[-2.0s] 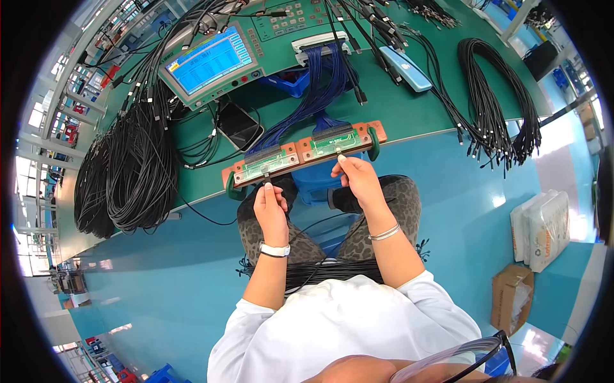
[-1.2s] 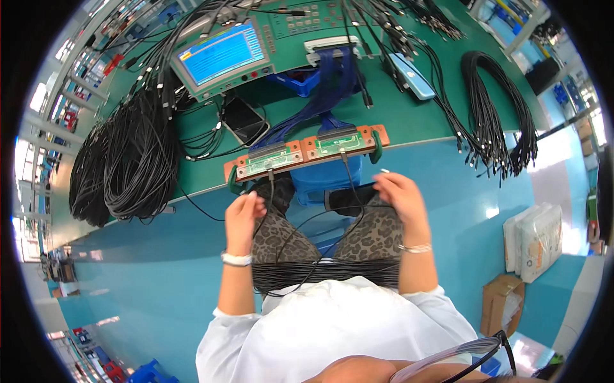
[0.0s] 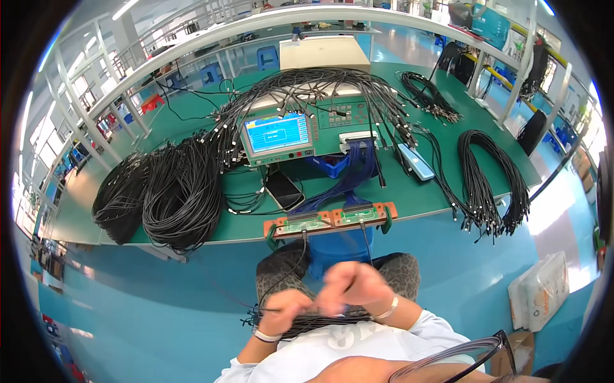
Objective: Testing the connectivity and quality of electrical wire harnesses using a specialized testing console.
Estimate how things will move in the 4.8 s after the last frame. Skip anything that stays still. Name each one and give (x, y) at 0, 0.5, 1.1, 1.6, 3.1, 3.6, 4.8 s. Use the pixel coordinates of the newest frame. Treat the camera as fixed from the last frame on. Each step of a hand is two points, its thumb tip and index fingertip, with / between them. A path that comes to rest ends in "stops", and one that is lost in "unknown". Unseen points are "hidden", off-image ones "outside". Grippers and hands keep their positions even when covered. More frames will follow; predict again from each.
black cable with plugs: (312, 318) (312, 318) (312, 318) (324, 292) (337, 287) (334, 338) hidden
black cable with plugs: (235, 292) (343, 284) (335, 308) (338, 309) (347, 309) (363, 302) (363, 302)
left hand: (297, 309)/(302, 308) (165, 266)/(168, 260) (194, 265)/(202, 266) (298, 233)/(306, 243) (300, 239)/(309, 248) (211, 288)/(214, 297) (267, 294)/(274, 313)
right hand: (391, 297)/(333, 282) (515, 247)/(511, 242) (463, 239)/(452, 242) (363, 233)/(355, 242) (376, 235)/(370, 242) (487, 283)/(485, 280) (330, 289)/(301, 284)

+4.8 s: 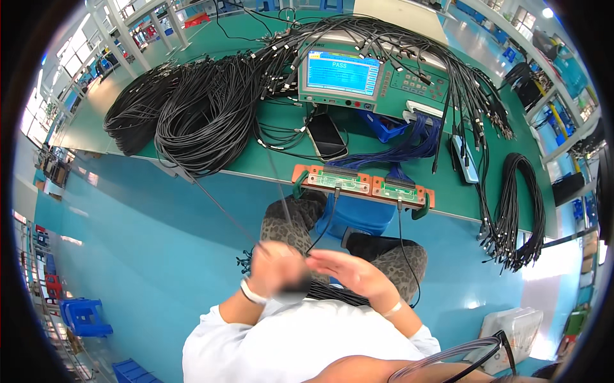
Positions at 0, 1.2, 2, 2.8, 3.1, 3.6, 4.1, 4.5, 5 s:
black cable with plugs: (369, 287) (369, 287) hidden (341, 252) (355, 249) (353, 249) (353, 250) stops
black cable with plugs: (230, 218) (390, 290) (348, 298) (364, 287) (361, 287) (358, 285) (359, 285) (353, 286) (355, 289)
left hand: (282, 253)/(283, 274) (377, 301)/(402, 279) (168, 213)/(171, 214) (328, 190)/(334, 201) (336, 194)/(338, 209) (329, 198)/(331, 213) (329, 193)/(331, 208) stops
right hand: (356, 268)/(321, 250) (503, 343)/(479, 348) (519, 316)/(519, 310) (401, 197)/(388, 205) (393, 213)/(382, 220) (396, 208)/(386, 215) (395, 208)/(385, 217) (397, 222)/(389, 224) (438, 234)/(439, 225)

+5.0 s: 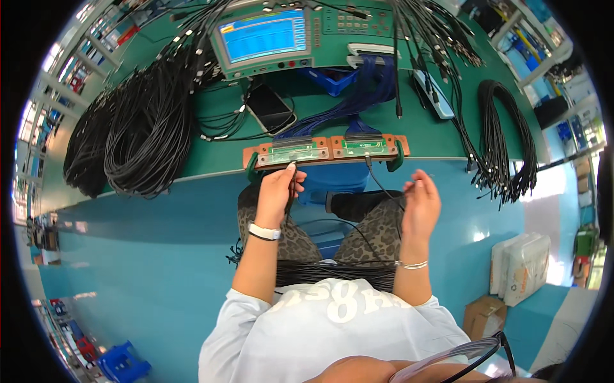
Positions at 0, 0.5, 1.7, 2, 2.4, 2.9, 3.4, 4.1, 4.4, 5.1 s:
black cable with plugs: (338, 221) (318, 268) hidden hidden hidden hidden hidden hidden hidden hidden
black cable with plugs: (341, 268) (329, 276) stops
black cable with plugs: hidden hidden (189, 239) (212, 239) (359, 271) (433, 288) (389, 323) (455, 280) (454, 251) (327, 271)
left hand: (288, 168)/(297, 180) (157, 249)/(157, 253) (218, 257)/(243, 271) (210, 311)/(213, 299) (264, 363)/(281, 378) (268, 344)/(293, 345) unknown
right hand: (421, 183)/(420, 173) (481, 262)/(479, 262) (250, 225)/(237, 235) (304, 216)/(273, 224) (444, 254)/(414, 251) (363, 273)/(350, 267) (399, 327)/(383, 332) (441, 274)/(433, 262) (459, 240)/(453, 226) (402, 226)/(395, 207)

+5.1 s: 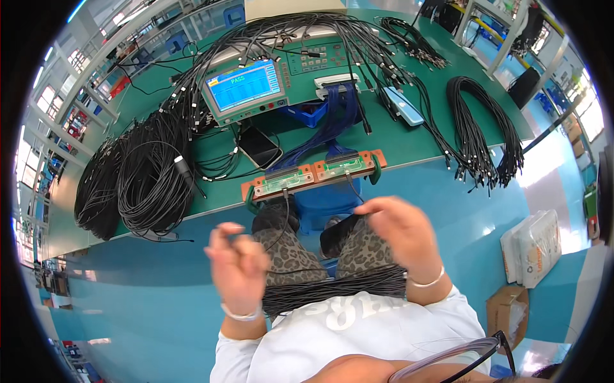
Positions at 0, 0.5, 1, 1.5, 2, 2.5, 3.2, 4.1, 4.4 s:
black cable with plugs: (331, 287) (331, 287) (331, 287) (336, 271) (331, 273) (332, 273) (327, 279) hidden hidden
black cable with plugs: (321, 273) (333, 292) (332, 289) (333, 285) (330, 287) (331, 286) stops
left hand: (215, 247)/(236, 232) (146, 298)/(145, 295) (255, 202)/(264, 208) (289, 200)/(300, 208) (282, 200)/(294, 210) unknown
right hand: (375, 220)/(368, 207) (503, 217)/(499, 210) (368, 171)/(360, 183) (353, 186)/(347, 198) (353, 182)/(347, 192) (351, 179)/(346, 192) (419, 201)/(424, 188) (465, 230)/(467, 229) (457, 231)/(461, 231)

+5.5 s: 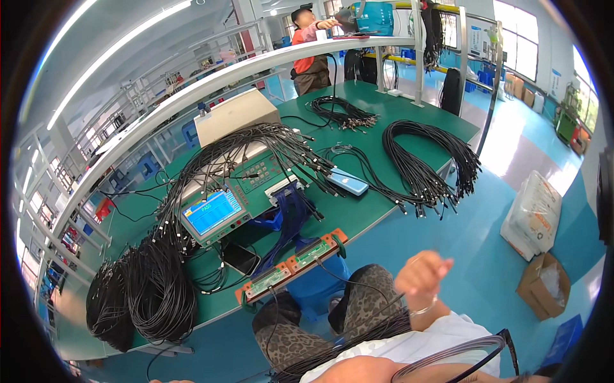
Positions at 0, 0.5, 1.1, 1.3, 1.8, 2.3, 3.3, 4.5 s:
black cable with plugs: (278, 369) (344, 345) (339, 357) (334, 360) (329, 357) (335, 351) stops
left hand: outside outside (256, 332)/(247, 316) (258, 336)/(251, 324) (258, 310)/(262, 315) (271, 291)/(282, 295) (276, 296)/(287, 300) (146, 334)/(160, 344)
right hand: (450, 259)/(443, 273) (490, 232)/(485, 227) (414, 217)/(406, 221) (392, 235)/(385, 242) (325, 257)/(321, 265) (329, 268)/(328, 278) (325, 261)/(324, 271) (433, 257)/(433, 255)

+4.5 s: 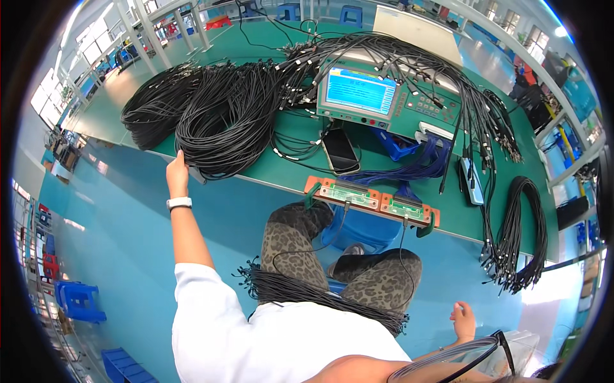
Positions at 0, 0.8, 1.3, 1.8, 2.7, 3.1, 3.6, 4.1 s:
black cable with plugs: (331, 299) (331, 299) (331, 299) (331, 299) (344, 283) (355, 279) stops
black cable with plugs: (187, 148) (201, 147) (270, 275) (332, 302) (329, 302) (334, 301) stops
left hand: (180, 148)/(185, 165) (198, 152)/(199, 154) (215, 236)/(216, 238) (160, 212)/(167, 211) (324, 203)/(328, 215) (340, 213)/(345, 225) stops
right hand: (458, 305)/(458, 304) (436, 304)/(426, 291) (433, 304)/(415, 318) (500, 313)/(497, 309) (410, 218)/(399, 224) (401, 230)/(393, 236) (402, 228)/(393, 235) (403, 226)/(394, 231)

